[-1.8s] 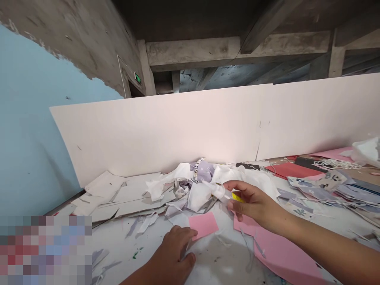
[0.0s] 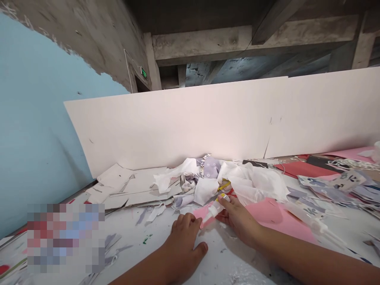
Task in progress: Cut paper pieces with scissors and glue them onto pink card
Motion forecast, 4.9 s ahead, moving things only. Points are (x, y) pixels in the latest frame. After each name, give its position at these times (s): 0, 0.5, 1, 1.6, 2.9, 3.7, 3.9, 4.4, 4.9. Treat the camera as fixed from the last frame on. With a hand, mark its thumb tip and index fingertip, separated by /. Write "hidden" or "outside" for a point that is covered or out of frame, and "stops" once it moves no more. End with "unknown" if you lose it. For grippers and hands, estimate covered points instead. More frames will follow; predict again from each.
small glue bottle with yellow label: (217, 207) (219, 188) (218, 188) (216, 197) (211, 196) stops
small pink card rectangle: (203, 216) (214, 217) (215, 222) stops
left hand: (205, 244)/(206, 227) (207, 244)/(213, 233) (204, 246)/(210, 245) (204, 247)/(211, 241) (203, 247)/(211, 244) (203, 248)/(212, 244) (203, 248)/(212, 244) (191, 227)/(197, 226) (193, 228)/(201, 222)
right hand: (218, 194)/(218, 197) (219, 181)/(221, 175) (215, 182)/(219, 183) (211, 198)/(217, 191) (209, 189)/(210, 192) stops

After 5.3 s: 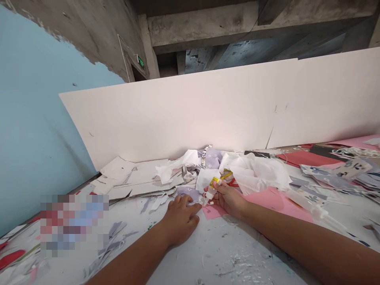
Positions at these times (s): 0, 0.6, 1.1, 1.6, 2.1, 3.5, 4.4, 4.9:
small glue bottle with yellow label: (212, 188) (214, 187) (212, 187) (213, 188) (213, 189) (213, 192) (217, 193) (220, 190)

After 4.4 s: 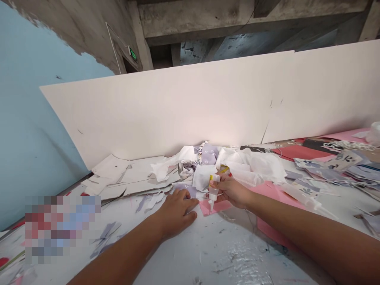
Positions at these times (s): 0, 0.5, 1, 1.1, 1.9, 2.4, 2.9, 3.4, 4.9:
small glue bottle with yellow label: (214, 189) (217, 187) (221, 184) (221, 184) (223, 177) (220, 179) (214, 181) (208, 183) (220, 178)
right hand: (208, 183)/(212, 181) (210, 180)/(214, 179) (214, 180)/(216, 178) (215, 180)/(217, 178) (217, 173)/(221, 173) (214, 174)/(216, 173) (209, 176)/(212, 175) (203, 180)/(208, 178) (214, 175)/(218, 175)

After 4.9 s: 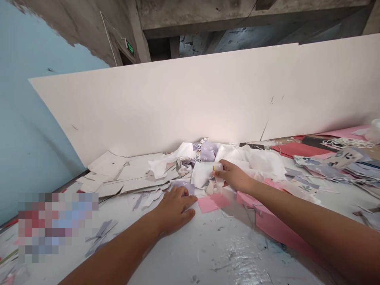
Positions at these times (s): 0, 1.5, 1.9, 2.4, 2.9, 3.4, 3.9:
small glue bottle with yellow label: (218, 175) (225, 164) (221, 174) (222, 174) hidden hidden hidden
left hand: (194, 210)/(199, 203) (192, 210)/(198, 203) (192, 210)/(198, 203) (192, 210)/(199, 204) (183, 195)/(184, 191) (174, 190)/(178, 186) (167, 178)/(168, 180)
right hand: (213, 172)/(217, 172) (217, 162)/(222, 162) (214, 174)/(220, 173) (226, 181)/(223, 175) (224, 183)/(220, 179) (216, 185)/(202, 181) (188, 183)/(184, 177)

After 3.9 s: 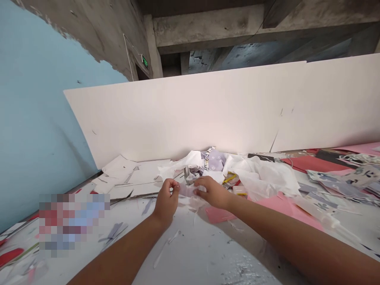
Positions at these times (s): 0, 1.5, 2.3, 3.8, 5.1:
lavender patterned paper piece: (188, 189) (221, 206) (263, 255) (224, 212) (223, 211)
small white paper scrap: hidden hidden (194, 202) (178, 197) (178, 197)
left hand: (178, 185)/(177, 187) (209, 204)/(207, 206) (184, 198)/(190, 198) (213, 211)/(214, 208) (212, 208)/(211, 213)
right hand: (197, 191)/(193, 185) (231, 199)/(240, 206) (265, 240)/(266, 233) (232, 204)/(239, 208) (234, 205)/(239, 211)

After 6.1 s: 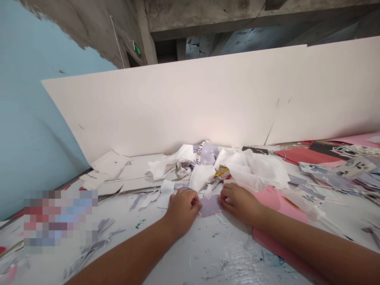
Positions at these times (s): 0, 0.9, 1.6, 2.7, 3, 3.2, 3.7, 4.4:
left hand: (198, 204)/(198, 206) (197, 202)/(197, 206) (195, 201)/(200, 203) (201, 209)/(201, 208) stops
right hand: (221, 199)/(224, 205) (225, 198)/(225, 201) (221, 199)/(217, 199) (221, 203)/(218, 204) (221, 204)/(217, 205) (221, 204)/(218, 204) (221, 203)/(218, 204) (221, 200)/(217, 201)

